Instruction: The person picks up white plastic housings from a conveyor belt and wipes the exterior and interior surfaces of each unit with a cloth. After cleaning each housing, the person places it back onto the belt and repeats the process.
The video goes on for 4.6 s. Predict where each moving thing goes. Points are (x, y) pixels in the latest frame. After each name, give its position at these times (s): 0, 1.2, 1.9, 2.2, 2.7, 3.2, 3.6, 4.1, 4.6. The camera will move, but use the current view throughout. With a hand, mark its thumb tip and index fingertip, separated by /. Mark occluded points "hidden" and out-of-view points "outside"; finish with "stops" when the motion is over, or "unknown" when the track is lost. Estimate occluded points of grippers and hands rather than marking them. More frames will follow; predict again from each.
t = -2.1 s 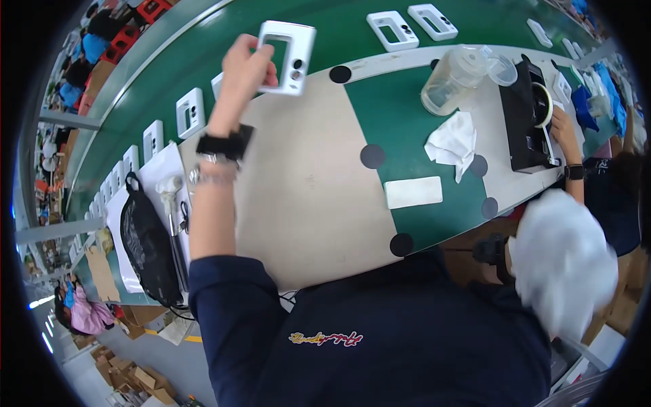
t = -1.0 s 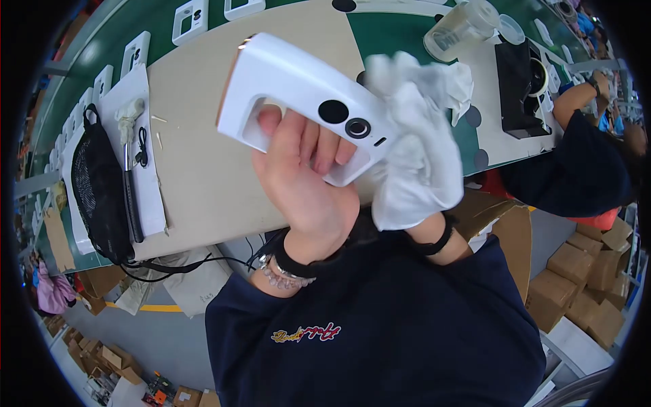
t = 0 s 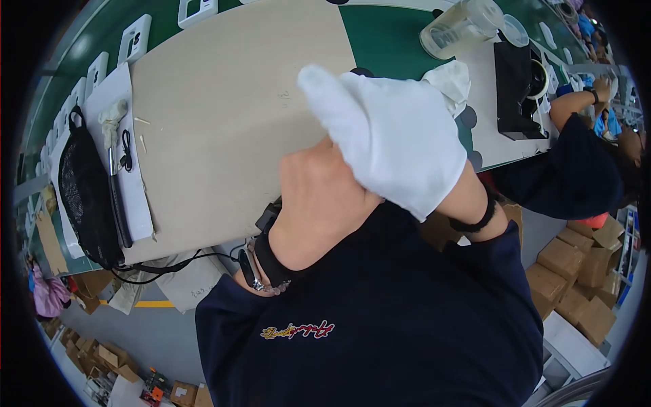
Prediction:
white plastic housing with gold end: hidden (324, 129) (301, 152) (320, 137) (344, 167) (346, 152) (365, 73) (176, 2) outside
white wiping cloth: (392, 132) (380, 182) (420, 122) (407, 148) (382, 103) (403, 144) (404, 140) (497, 103) (483, 112)
left hand: (361, 163)/(364, 137) (255, 122)/(328, 62) (226, 109)/(322, 53) (335, 149)/(309, 90) (359, 186)/(354, 115) (346, 187)/(345, 132) (424, 191)/(318, 69) outside outside
right hand: (353, 122)/(325, 76) (361, 200)/(346, 155) (440, 97)/(396, 58) (419, 120)/(408, 69) (353, 121)/(337, 70) (391, 128)/(382, 66) (382, 90)/(377, 64) (543, 83)/(498, 33) (483, 94)/(463, 70)

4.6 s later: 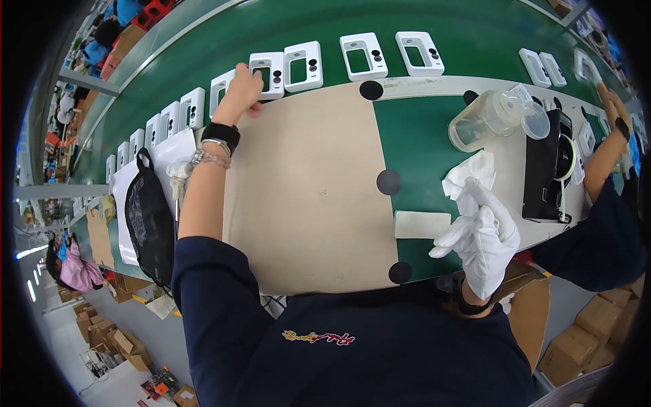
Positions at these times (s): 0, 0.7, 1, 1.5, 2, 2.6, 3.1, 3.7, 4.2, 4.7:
white plastic housing with gold end: (267, 75) (358, 56) (415, 53) stops
white plastic housing with gold end: (303, 66) (312, 60) (345, 158) (345, 272) (324, 266) (321, 241) (317, 222) (363, 254) (339, 248) (359, 275)
white wiping cloth: (478, 229) (480, 244) (493, 240) (365, 260) (356, 293) (410, 230) (385, 288) (397, 283) (426, 236) (392, 258)
left hand: (261, 74)/(251, 69) (301, 54)/(290, 48) (337, 144)/(339, 133) (339, 278)/(348, 263) (324, 276)/(333, 271) (276, 249)/(309, 242) (257, 224)/(299, 230) (306, 229)/(354, 212) (284, 234)/(325, 199) (342, 308)/(342, 212)
right hand: (481, 212)/(467, 186) (483, 229)/(471, 202) (527, 230)/(510, 183) (346, 280)/(333, 254) (331, 294)/(320, 239) (399, 243)/(391, 214) (367, 302)/(355, 280) (335, 293)/(321, 267) (386, 251)/(393, 212) (371, 241)/(377, 199)

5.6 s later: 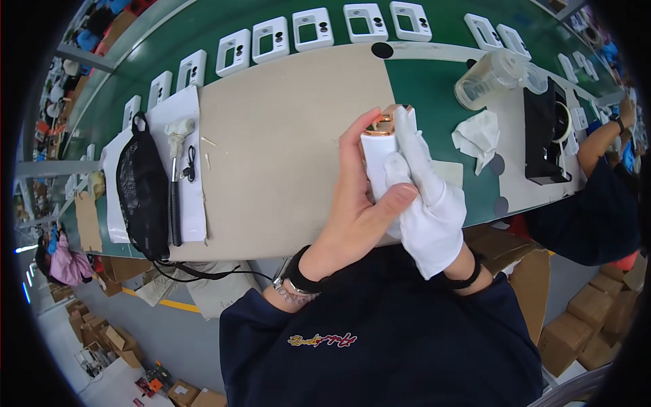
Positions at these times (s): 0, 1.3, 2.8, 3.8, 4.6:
white plastic housing with gold end: (384, 158) outside stops
white plastic housing with gold end: (270, 40) (306, 22) (353, 189) (365, 188) (391, 162)
white wiping cloth: (422, 193) (494, 171) (391, 239) (403, 188) (418, 210)
left hand: (426, 198)/(382, 118) (293, 32)/(275, 29) (355, 212)/(364, 186) (360, 208)/(366, 178) (370, 171)/(393, 157)
right hand: (403, 172)/(415, 119) (507, 155)/(487, 137) (399, 204)/(403, 159) (397, 165)/(392, 134) (404, 215)/(404, 193)

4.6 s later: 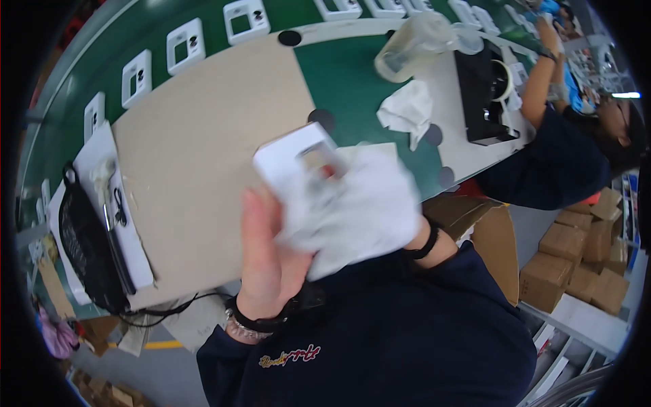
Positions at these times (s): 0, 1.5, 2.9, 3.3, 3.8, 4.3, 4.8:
white plastic housing with gold end: (300, 168) (275, 185) (93, 102) (118, 96) stops
white plastic housing with gold end: (136, 78) (136, 78) (136, 78) (136, 78) (228, 24) (286, 213) (238, 208)
white wiping cloth: (346, 214) (385, 155) (430, 129) (436, 137) (441, 117) (295, 166) (295, 207)
left hand: (280, 183)/(308, 157) (224, 195)/(254, 158) (96, 100)/(100, 94) (119, 64)/(110, 57) (218, 38)/(223, 38) (285, 216)/(281, 205) (252, 196)/(269, 205)
right hand: (331, 222)/(324, 199) (377, 178)/(352, 130) (469, 100)/(454, 76) (441, 122)/(428, 112) (471, 112)/(448, 93) (324, 212)/(304, 177) (278, 215)/(278, 154)

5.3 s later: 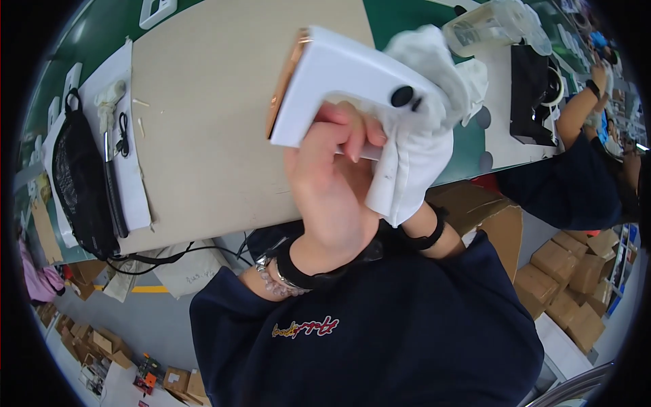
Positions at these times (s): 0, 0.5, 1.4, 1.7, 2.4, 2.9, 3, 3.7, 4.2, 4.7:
white plastic housing with gold end: (346, 97) (355, 103) (359, 138) (381, 138) (386, 169) (351, 78) (347, 91) outside stops
white plastic housing with gold end: outside outside outside outside outside outside outside outside outside (354, 59)
white wiping cloth: (425, 102) (435, 111) (525, 106) (430, 171) (397, 88) (396, 124) (455, 117) (513, 124) (524, 109) (451, 93)
left hand: (333, 113)/(333, 115) (340, 139)/(336, 127) (357, 115)/(352, 59) (317, 176)/(358, 65) (395, 151)/(367, 93) (420, 104)/(353, 30) (404, 79)/(353, 15) outside outside (358, 64)/(376, 78)
right hand: (395, 120)/(410, 64) (454, 92)/(412, 60) (403, 198)/(413, 123) (450, 117)/(410, 80) (417, 80)/(379, 69) (383, 169)/(386, 104) (428, 150)/(438, 73) (537, 118)/(510, 105) (548, 103)/(518, 73) (463, 55)/(458, 15)

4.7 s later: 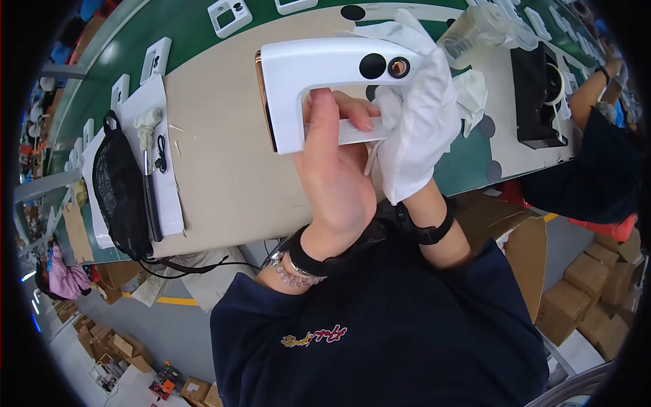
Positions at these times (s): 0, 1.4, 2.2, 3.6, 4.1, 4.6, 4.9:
white plastic housing with gold end: (331, 92) hidden (335, 118) (405, 185) (428, 199) (409, 157) (354, 123)
white wiping cloth: (412, 107) (370, 155) (393, 124) (391, 134) (440, 128) (486, 84) (343, 170)
left hand: (323, 98)/(339, 106) (363, 191)/(360, 159) (310, 105)/(311, 125) (414, 199)/(418, 149) (375, 165)/(351, 123) (369, 130)/(379, 106) (280, 113)/(319, 94)
right hand: (411, 71)/(411, 35) (336, 167)/(321, 144) (357, 161)/(386, 86) (451, 124)/(470, 52) (434, 91)/(458, 31) (532, 64)/(511, 34) (347, 199)/(321, 179)

